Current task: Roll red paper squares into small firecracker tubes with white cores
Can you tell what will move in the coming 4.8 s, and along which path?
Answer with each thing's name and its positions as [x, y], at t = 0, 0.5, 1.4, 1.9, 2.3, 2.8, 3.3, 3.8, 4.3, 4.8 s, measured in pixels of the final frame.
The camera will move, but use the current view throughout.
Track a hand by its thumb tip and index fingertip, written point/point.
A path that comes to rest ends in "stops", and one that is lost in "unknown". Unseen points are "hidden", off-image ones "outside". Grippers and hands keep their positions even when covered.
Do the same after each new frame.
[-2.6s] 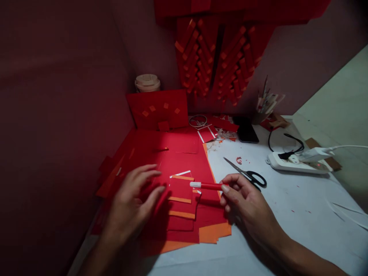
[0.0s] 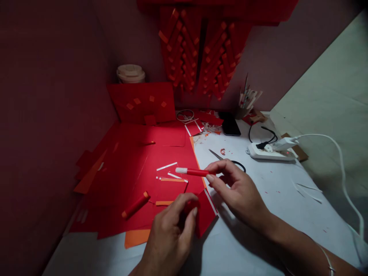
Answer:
red marker with white cap: [195, 172] [203, 198] [208, 214] [209, 219] hidden hidden hidden hidden hidden hidden
red paper square with orange strips: [201, 212] [202, 215] [208, 215] [209, 214] [210, 213] [210, 212] [210, 210] [210, 208] stops
left hand: [194, 209]/[200, 205] [197, 226]/[203, 211] [203, 228]/[208, 230] [207, 225]/[208, 229] [206, 224]/[207, 228] [206, 223]/[208, 227] [204, 219]/[205, 225] [209, 232]/[218, 227] [214, 239]/[222, 228] [214, 227]/[222, 226]
right hand: [208, 178]/[208, 175] [216, 200]/[215, 199] [223, 222]/[212, 219] [222, 236]/[215, 224] [225, 231]/[218, 225] [226, 229]/[217, 226] [226, 221]/[219, 224] [226, 218]/[220, 225] [226, 218]/[220, 224] [223, 220]/[217, 222]

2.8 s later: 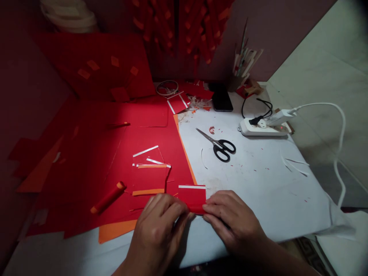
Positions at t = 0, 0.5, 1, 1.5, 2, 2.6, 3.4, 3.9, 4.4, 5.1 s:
red marker with white cap: hidden hidden hidden hidden hidden hidden hidden hidden [174, 190] [122, 183]
red paper square with orange strips: [193, 199] [193, 198] [192, 197] [192, 196] [191, 195] [192, 195] [190, 194] [188, 191] [178, 191] [128, 173]
left hand: [188, 212]/[190, 215] [186, 208]/[187, 214] [189, 225]/[200, 216] [194, 232]/[205, 217] [194, 221]/[204, 216] [189, 214]/[202, 207] [185, 209]/[194, 209] [181, 210]/[187, 199] [173, 211]/[172, 195] [123, 187]/[128, 176]
right hand: [209, 214]/[201, 213] [210, 207]/[203, 211] [210, 203]/[203, 211] [210, 203]/[203, 210] [207, 207]/[200, 209] [206, 202]/[200, 204] [199, 205]/[195, 208] [198, 206]/[194, 212] [185, 195]/[177, 192] [134, 192]/[116, 186]

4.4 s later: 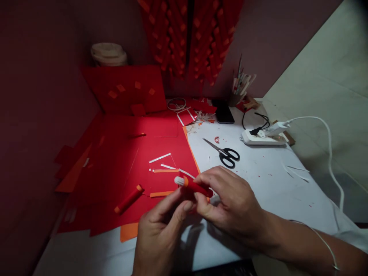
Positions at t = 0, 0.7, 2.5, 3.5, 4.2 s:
red marker with white cap: [192, 186] [149, 181] [152, 182] stops
red paper square with orange strips: [196, 187] [154, 172] [157, 184] [157, 191] [157, 188]
left hand: [193, 203]/[192, 190] [151, 184]/[150, 176] unknown
right hand: [202, 190]/[195, 188] [160, 187]/[146, 182] [154, 197]/[147, 184] [154, 202]/[145, 189] [153, 207]/[146, 190]

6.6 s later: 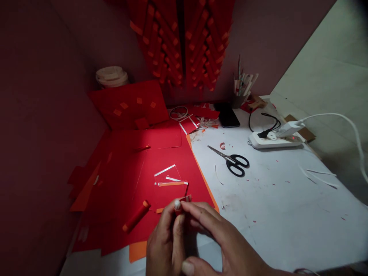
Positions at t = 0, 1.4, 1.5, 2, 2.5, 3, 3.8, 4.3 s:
red marker with white cap: [179, 208] [167, 209] [166, 209] [168, 212] [174, 226] [181, 229] [181, 231] [187, 225]
red paper square with orange strips: [184, 202] [172, 206] [170, 207] [172, 214] [179, 227] [186, 230] [186, 232] [191, 226]
left hand: [184, 213]/[188, 210] [173, 208]/[170, 202] [172, 208]/[168, 202] [176, 207]/[170, 203] [176, 224]/[170, 218] [188, 229]/[180, 218] [180, 232]/[178, 225] [185, 223]/[189, 219]
right hand: [191, 265]/[178, 204] [196, 265]/[178, 216] [195, 264]/[179, 217] [186, 248]/[187, 223] [184, 245]/[191, 228] [197, 236]/[199, 229] [198, 242]/[199, 230] [203, 237]/[201, 229]

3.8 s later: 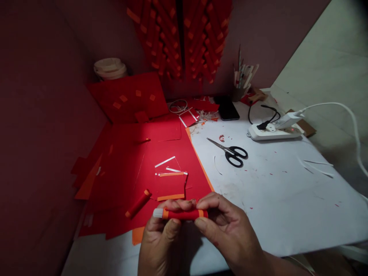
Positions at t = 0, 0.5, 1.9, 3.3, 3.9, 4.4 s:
red marker with white cap: [180, 214] [185, 210] [182, 210] [188, 210] [178, 208] [173, 206]
red paper square with orange strips: [185, 215] [189, 210] [185, 208] [188, 207] [178, 205] [177, 208]
left hand: [178, 214]/[177, 209] [184, 207]/[187, 204] [191, 211]/[191, 197] [187, 218]/[192, 197] [181, 213]/[184, 198] [179, 204]/[175, 198]
right hand: [196, 224]/[197, 213] [200, 220]/[199, 213] [203, 218]/[186, 208] [201, 240]/[187, 207] [197, 254]/[184, 206] [190, 232]/[193, 202]

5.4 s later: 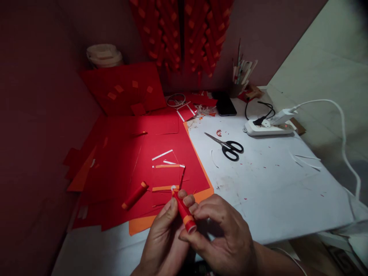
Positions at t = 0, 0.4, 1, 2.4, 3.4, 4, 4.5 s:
red paper square with orange strips: [184, 212] [185, 215] [187, 212] [184, 212] [185, 215] [185, 214] [191, 209]
left hand: [181, 198]/[181, 196] [183, 200]/[186, 198] [183, 210]/[183, 207] [169, 208]/[173, 204] [171, 213]/[178, 210] [169, 208]/[174, 204] [178, 208]/[184, 193]
right hand: [188, 228]/[193, 218] [188, 236]/[189, 224] [197, 220]/[194, 213] [198, 223]/[192, 216] [194, 222]/[185, 217] [193, 223]/[188, 209] [199, 217]/[193, 210]

